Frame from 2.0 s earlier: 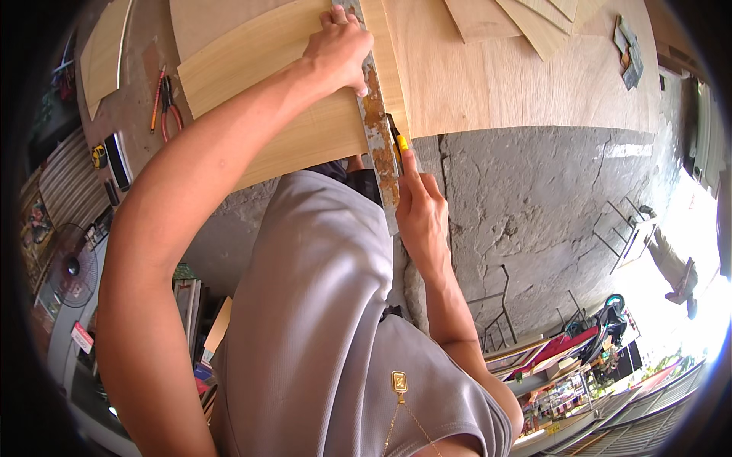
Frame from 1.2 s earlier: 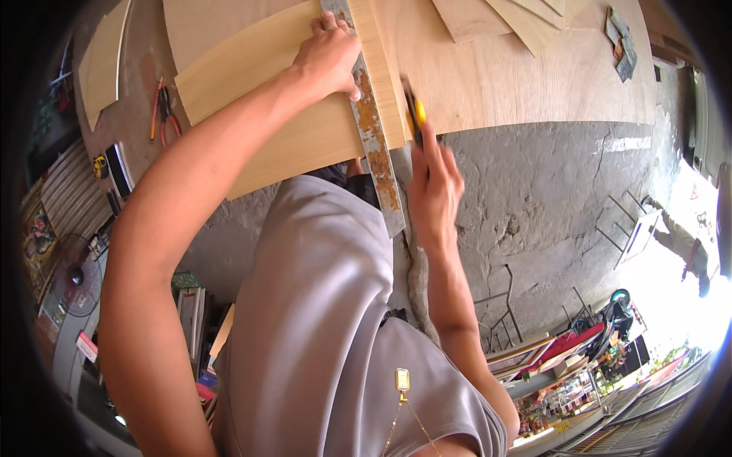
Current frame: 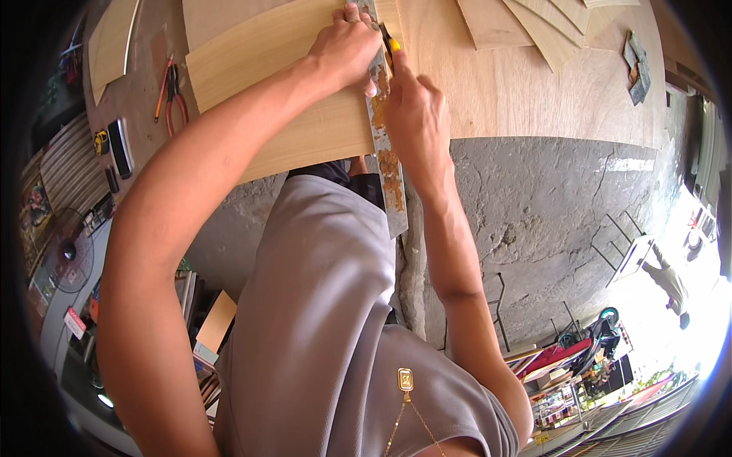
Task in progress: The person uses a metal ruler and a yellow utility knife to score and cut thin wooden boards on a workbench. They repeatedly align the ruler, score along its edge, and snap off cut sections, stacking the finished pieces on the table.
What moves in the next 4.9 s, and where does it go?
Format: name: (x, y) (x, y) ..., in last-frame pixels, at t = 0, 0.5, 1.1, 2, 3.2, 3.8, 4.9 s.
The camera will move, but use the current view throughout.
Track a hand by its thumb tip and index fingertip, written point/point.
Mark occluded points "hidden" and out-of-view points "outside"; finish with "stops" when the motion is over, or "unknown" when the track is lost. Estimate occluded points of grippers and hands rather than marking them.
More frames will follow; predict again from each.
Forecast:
yellow utility knife: (395, 47) (410, 163) (467, 168) (418, 47) (405, 46) (406, 53) (399, 142)
long rusty metal ruler: (376, 101) (380, 97) (422, 76) (460, 55) stops
left hand: (359, 64)/(352, 21) (362, 93)/(355, 20) (365, 72)/(352, 13) (361, 60)/(353, 29) (363, 64)/(356, 34) stops
right hand: (397, 86)/(400, 57) (412, 205)/(417, 171) (457, 189)/(476, 171) (411, 42)/(419, 30) (384, 15)/(397, 21) (391, 19)/(402, 28) (388, 126)/(399, 130)

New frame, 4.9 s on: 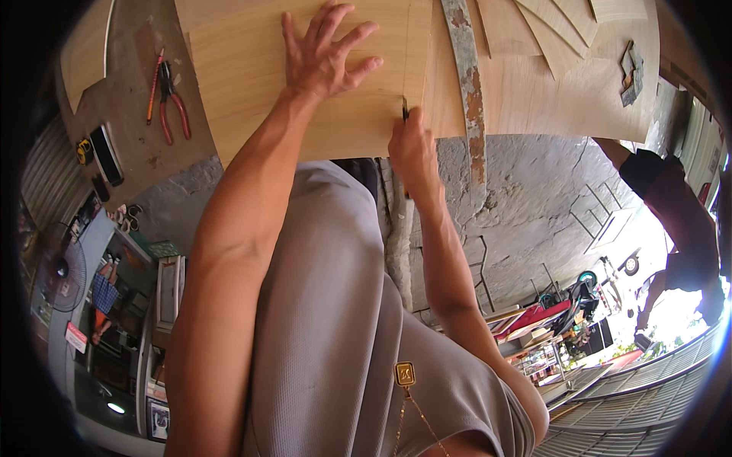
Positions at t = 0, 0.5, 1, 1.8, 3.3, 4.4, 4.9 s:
yellow utility knife: (407, 135) (409, 208) (411, 80) (401, 54) (421, 145) (407, 65) (401, 125)
left hand: (376, 61)/(372, 24) (365, 38)/(356, 5) (367, 31)/(359, 1) (367, 32)/(367, 4) (367, 23)/outside (370, 28)/(370, 4) (366, 24)/outside
right hand: (397, 120)/(407, 123) (408, 196)/(414, 199) (407, 52)/(413, 59) (385, 16)/(396, 25) (410, 144)/(416, 143) (392, 27)/(402, 38) (393, 121)/(404, 125)

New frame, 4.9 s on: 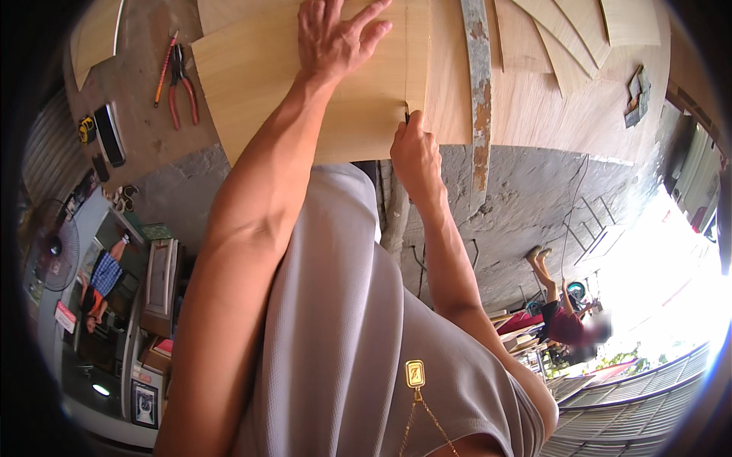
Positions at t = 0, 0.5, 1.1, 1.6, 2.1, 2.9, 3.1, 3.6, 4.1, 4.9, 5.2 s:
yellow utility knife: (408, 128) (412, 150) (416, 174) (435, 119) (423, 35) (420, 82) (418, 119) (438, 225) (515, 133) stops
thin rectangular wooden board: (315, 80) (315, 80) (315, 80) (315, 80) (315, 80) (315, 80) (315, 80) (315, 80) (320, 56) (233, 77) (214, 73)
narrow wooden strip: hidden hidden hidden hidden hidden hidden hidden hidden hidden (361, 52) (555, 203)
left hand: (384, 26)/(385, 0) (382, 20)/outside (388, 15)/outside (388, 15)/outside (393, 20)/outside (392, 16)/outside (388, 14)/outside (386, 15)/outside (255, 89)/(215, 77) (160, 127)/(161, 129) (141, 125)/(143, 134)
right hand: (402, 124)/(411, 128) (388, 239)/(395, 231) (410, 145)/(421, 150) (423, 105)/(426, 109) (409, 7)/(421, 18) (412, 78)/(423, 84) (410, 118)/(420, 122) (429, 227)/(438, 224) (467, 95)/(489, 85) (368, 113)/(377, 110) (531, 208)/(524, 202)

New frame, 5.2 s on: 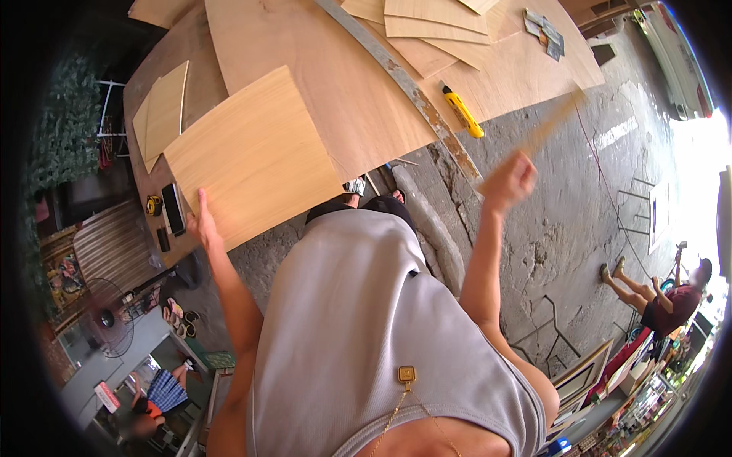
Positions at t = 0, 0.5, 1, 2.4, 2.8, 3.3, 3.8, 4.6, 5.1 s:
thin rectangular wooden board: (252, 158) (252, 148) (312, 123) (318, 124) (318, 124) (312, 125) (312, 124) (306, 132) (310, 130)
narrow wooden strip: (533, 142) (444, 190) hidden hidden hidden hidden hidden hidden hidden
left hand: (201, 189)/(202, 205) (189, 153)/(184, 160) (302, 75)/(289, 49) (201, 203)/(172, 203) (293, 241)/(292, 237) (288, 189)/(259, 180) (294, 191)/(271, 180) (297, 214)/(282, 198) (289, 215)/(277, 196)
right hand: (518, 159)/(513, 163) (446, 202)/(444, 201) (438, 236)/(435, 238) (394, 237)/(399, 236) (376, 220)/(377, 216) (375, 171)/(383, 151) (374, 171)/(376, 145) (384, 166)/(380, 135) (452, 153)/(469, 132)

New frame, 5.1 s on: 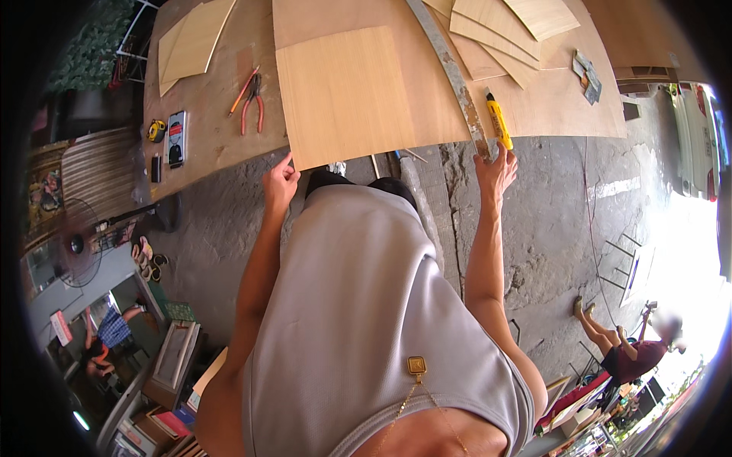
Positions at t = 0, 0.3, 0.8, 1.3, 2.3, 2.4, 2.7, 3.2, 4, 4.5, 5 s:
long rusty metal ruler: (456, 80) (456, 80) (456, 80) (433, 79) (385, 99) (385, 99) (385, 97) (383, 96) stops
left hand: (297, 175)/(290, 153) (292, 173)/(288, 152) (271, 195)/(265, 187) (328, 120)/(318, 103) (390, 91)/(367, 53) (390, 91)/(367, 54) (389, 89)/(366, 52) (386, 90)/(365, 53) (384, 90)/(363, 53) (383, 89)/(361, 51) (380, 89)/(357, 52)
right hand: (474, 157)/(495, 142) (432, 155)/(444, 138) (447, 156)/(466, 140) (446, 168)/(456, 160) (389, 175)/(409, 159) (389, 175)/(409, 160) (389, 175)/(406, 161) stops

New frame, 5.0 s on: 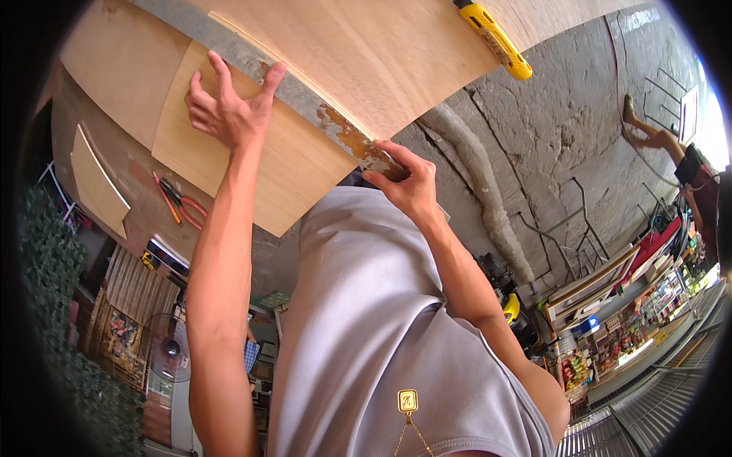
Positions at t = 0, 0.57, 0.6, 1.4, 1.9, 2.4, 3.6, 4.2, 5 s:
yellow utility knife: (494, 37) (494, 37) (494, 37) (494, 37) (494, 37) (494, 37) (494, 37) (494, 37) (477, 37)
long rusty metal ruler: (289, 88) (288, 89) (288, 90) (289, 88) (289, 88) (290, 87) (290, 88) (292, 85) (313, 90)
left hand: (287, 73)/(220, 55) (284, 73)/(218, 55) (284, 73)/(218, 55) (286, 73)/(218, 54) (286, 72)/(218, 53) (287, 72)/(219, 53) (285, 72)/(219, 54) (286, 66)/(219, 49) (300, 106)/(251, 55)
right hand: (366, 175)/(376, 144) (366, 176)/(376, 142) (366, 176)/(376, 142) (368, 175)/(375, 142) (367, 173)/(377, 142) (363, 169)/(379, 142) (364, 168)/(378, 141) (368, 171)/(385, 140) (475, 43)/(463, 9)

